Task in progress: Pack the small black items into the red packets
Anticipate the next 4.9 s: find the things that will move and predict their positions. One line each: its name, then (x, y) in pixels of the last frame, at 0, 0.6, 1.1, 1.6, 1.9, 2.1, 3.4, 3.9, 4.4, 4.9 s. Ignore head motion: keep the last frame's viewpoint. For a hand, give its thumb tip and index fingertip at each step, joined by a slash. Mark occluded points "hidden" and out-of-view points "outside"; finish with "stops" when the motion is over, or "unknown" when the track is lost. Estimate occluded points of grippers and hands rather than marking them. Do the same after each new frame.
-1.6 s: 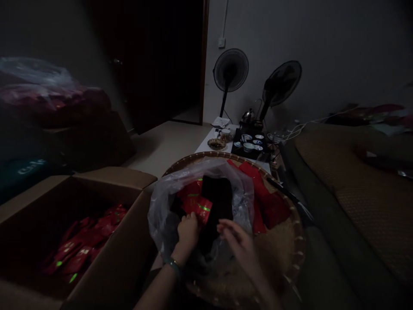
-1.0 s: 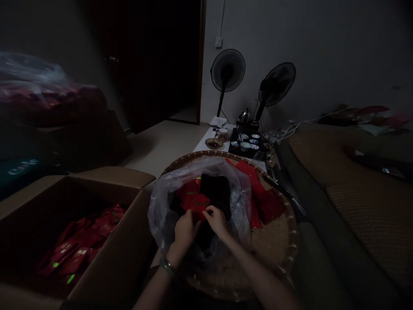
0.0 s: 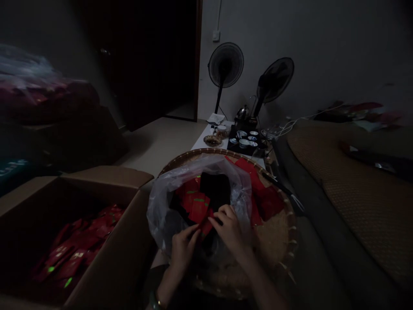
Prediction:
red foil packet: (206, 224) (210, 225) (206, 224) (201, 224) (198, 224) (196, 224) (198, 214) (198, 214) stops
left hand: (199, 231)/(201, 226) (197, 229)/(199, 228) (192, 224)/(195, 216) (201, 226)/(202, 220) (199, 225)/(199, 217) (191, 219)/(195, 219) (197, 218)/(204, 213) (197, 219)/(205, 213) (198, 219)/(202, 217) (197, 221)/(206, 211)
right hand: (212, 217)/(212, 219) (211, 225)/(210, 224) (212, 228)/(210, 236) (208, 237)/(202, 242) (207, 234)/(201, 238) (203, 231)/(196, 233) (229, 203)/(227, 199) (222, 206)/(223, 200) (208, 216)/(207, 208) (207, 221)/(199, 214)

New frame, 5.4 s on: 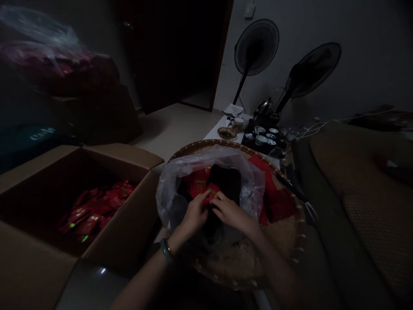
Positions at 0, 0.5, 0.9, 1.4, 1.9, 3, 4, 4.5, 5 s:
red foil packet: (208, 201) (210, 201) (211, 201) (211, 203) (207, 203) (206, 204) (208, 208) (210, 215) (215, 219)
left hand: (205, 210)/(212, 191) (205, 212)/(209, 187) (208, 211)/(209, 186) (208, 213)/(211, 187) (206, 212)/(206, 186) (206, 212)/(205, 188) (208, 213)/(202, 187) (216, 227)/(214, 223) (220, 225)/(218, 223)
right hand: (214, 211)/(209, 208) (215, 211)/(211, 208) (216, 210)/(211, 203) (216, 211)/(211, 209) (215, 218)/(209, 203) (216, 210)/(212, 208) (218, 217)/(215, 220) stops

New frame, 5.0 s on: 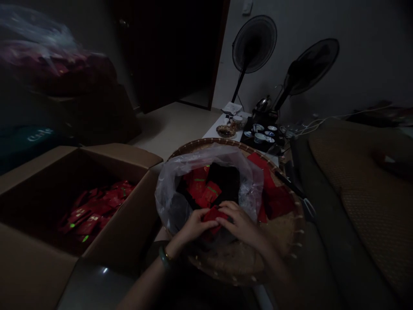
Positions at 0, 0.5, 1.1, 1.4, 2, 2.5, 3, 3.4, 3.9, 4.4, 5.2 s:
red foil packet: (214, 217) (216, 217) (213, 220) (212, 221) (212, 216) (214, 225) (212, 221) (213, 226) (218, 221) (213, 217) (216, 217)
black handheld heat sealer: (286, 181) (286, 181) (286, 181) (286, 181) (286, 181) (286, 181) (286, 181) (286, 181) (286, 181) (286, 180) (247, 206)
left hand: (219, 223)/(217, 220) (216, 213)/(215, 214) (213, 210)/(210, 211) (209, 209)/(208, 209) (212, 216)/(211, 213) (214, 217)/(213, 219) (222, 235)/(216, 227) (221, 244)/(217, 235) (227, 228)/(222, 224) (222, 224)/(219, 219) (225, 222)/(220, 218)
right hand: (218, 218)/(216, 216) (216, 217)/(221, 222) (216, 214)/(215, 214) (216, 211)/(216, 211) (218, 215)/(218, 213) (218, 215)/(217, 216) (218, 212)/(218, 214) (211, 210)/(215, 216) (232, 196)/(229, 196) (284, 183)/(289, 186) (254, 214)/(248, 200)

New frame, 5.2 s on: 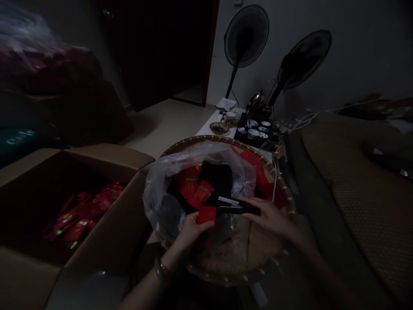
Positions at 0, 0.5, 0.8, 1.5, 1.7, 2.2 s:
red foil packet: (206, 218) (216, 210) (215, 208) (214, 209) (213, 209) (211, 206)
black handheld heat sealer: (237, 206) (232, 199) (226, 197) (223, 194) (223, 193) (227, 190)
left hand: (215, 224)/(210, 219) (226, 213)/(222, 207) (225, 209)/(220, 208) (216, 203)/(216, 206) (214, 203)/(215, 207) (212, 202)/(209, 209)
right hand: (245, 213)/(238, 199) (236, 206)/(231, 194) (230, 202)/(225, 195) (227, 199)/(223, 192) (226, 199)/(223, 191) (231, 195)/(227, 188)

